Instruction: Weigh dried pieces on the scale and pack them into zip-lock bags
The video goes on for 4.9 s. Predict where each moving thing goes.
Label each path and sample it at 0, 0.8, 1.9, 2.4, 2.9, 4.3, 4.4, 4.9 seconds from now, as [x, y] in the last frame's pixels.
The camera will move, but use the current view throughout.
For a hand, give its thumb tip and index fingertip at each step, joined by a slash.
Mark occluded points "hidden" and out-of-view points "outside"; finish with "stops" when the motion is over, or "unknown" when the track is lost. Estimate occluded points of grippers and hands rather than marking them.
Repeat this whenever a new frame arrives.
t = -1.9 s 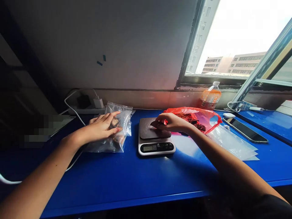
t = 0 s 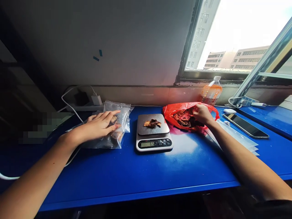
right hand: [194, 112]/[191, 114] [198, 107]/[194, 106] [178, 110]/[176, 110] [164, 120]/[160, 120] [191, 114]/[188, 115] [188, 115]/[187, 119] [185, 114]/[184, 117] [182, 113]/[183, 116]

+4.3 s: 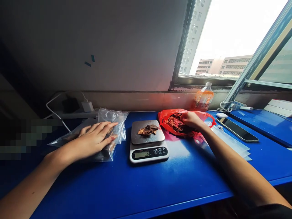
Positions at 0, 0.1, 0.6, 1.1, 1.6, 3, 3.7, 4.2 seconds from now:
right hand: [183, 121]/[182, 124] [180, 120]/[179, 122] [177, 118]/[178, 122] unknown

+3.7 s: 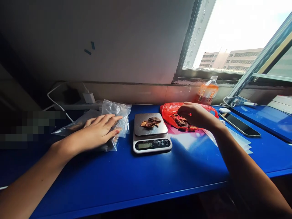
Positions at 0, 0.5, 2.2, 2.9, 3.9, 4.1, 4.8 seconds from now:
clear zip-lock bag: [238, 139] [238, 139] hidden [225, 129] [95, 190] [93, 188] [102, 190]
left hand: [120, 128]/[123, 116] [120, 129]/[122, 117] [123, 126]/[125, 119] [122, 124]/[125, 118] [140, 132]/[141, 132] [139, 132]/[138, 134] [140, 136]/[141, 140]
right hand: [183, 115]/[180, 117] [164, 112]/[161, 112] unknown

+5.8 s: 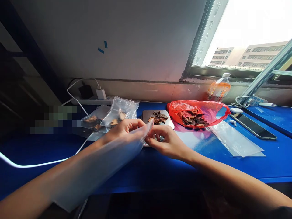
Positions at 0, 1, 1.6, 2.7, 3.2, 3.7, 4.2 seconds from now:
clear zip-lock bag: [103, 165] [134, 168] [140, 176] [153, 174] [148, 172] [153, 171] [154, 177]
left hand: [148, 132]/[147, 135] [145, 133]/[144, 138] [144, 136]/[142, 137] [145, 135]/[147, 136] [143, 137]/[141, 137] [143, 137]/[142, 138] [145, 135]/[146, 130]

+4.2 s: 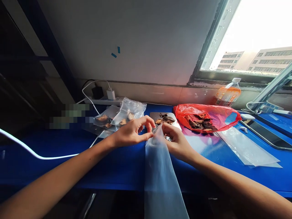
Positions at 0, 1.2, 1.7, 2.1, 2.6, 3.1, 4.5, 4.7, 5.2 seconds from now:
bunch of brown dried pieces: [165, 119] [165, 119] [165, 119] [165, 119] [165, 119] [165, 119] [163, 119] [164, 118] [168, 105]
clear zip-lock bag: [162, 176] [164, 169] [134, 178] [123, 173] [134, 150] [136, 123] stops
left hand: [153, 135]/[155, 131] [148, 134]/[150, 137] [147, 142]/[140, 144] [140, 134]/[128, 137] [149, 142]/[148, 101] [148, 132]/[146, 100] [150, 129]/[142, 107] [150, 130]/[142, 107] [151, 131]/[144, 108]
right hand: [155, 138]/[159, 139] [156, 141]/[158, 141] [150, 145]/[149, 147] [148, 149]/[156, 154] [155, 130]/[158, 137] [166, 116]/[168, 107] [158, 122]/[159, 117] [158, 121]/[158, 116] [159, 103]/[162, 101]

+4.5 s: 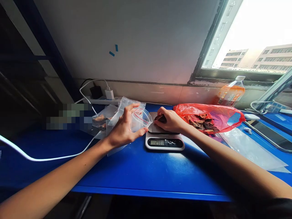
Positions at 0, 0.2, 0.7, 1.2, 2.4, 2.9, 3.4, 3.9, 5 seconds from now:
bunch of brown dried pieces: [162, 119] [162, 119] [165, 104] [147, 98] hidden hidden hidden hidden hidden
small dark dried piece: hidden hidden [167, 122] [167, 122] [167, 122] [167, 122] [161, 124] [163, 123] hidden
left hand: [147, 130]/[139, 107] [147, 131]/[139, 107] [148, 132]/[141, 108] [148, 127]/[136, 105] [139, 120]/[131, 101] [141, 124]/[133, 103] stops
right hand: [156, 122]/[158, 117] [157, 121]/[157, 116] [156, 102]/[160, 101] [135, 100]/[141, 96] [170, 123]/[166, 120] [167, 122]/[162, 119] [166, 121]/[163, 124] [167, 123]/[167, 124] [159, 120]/[161, 120]

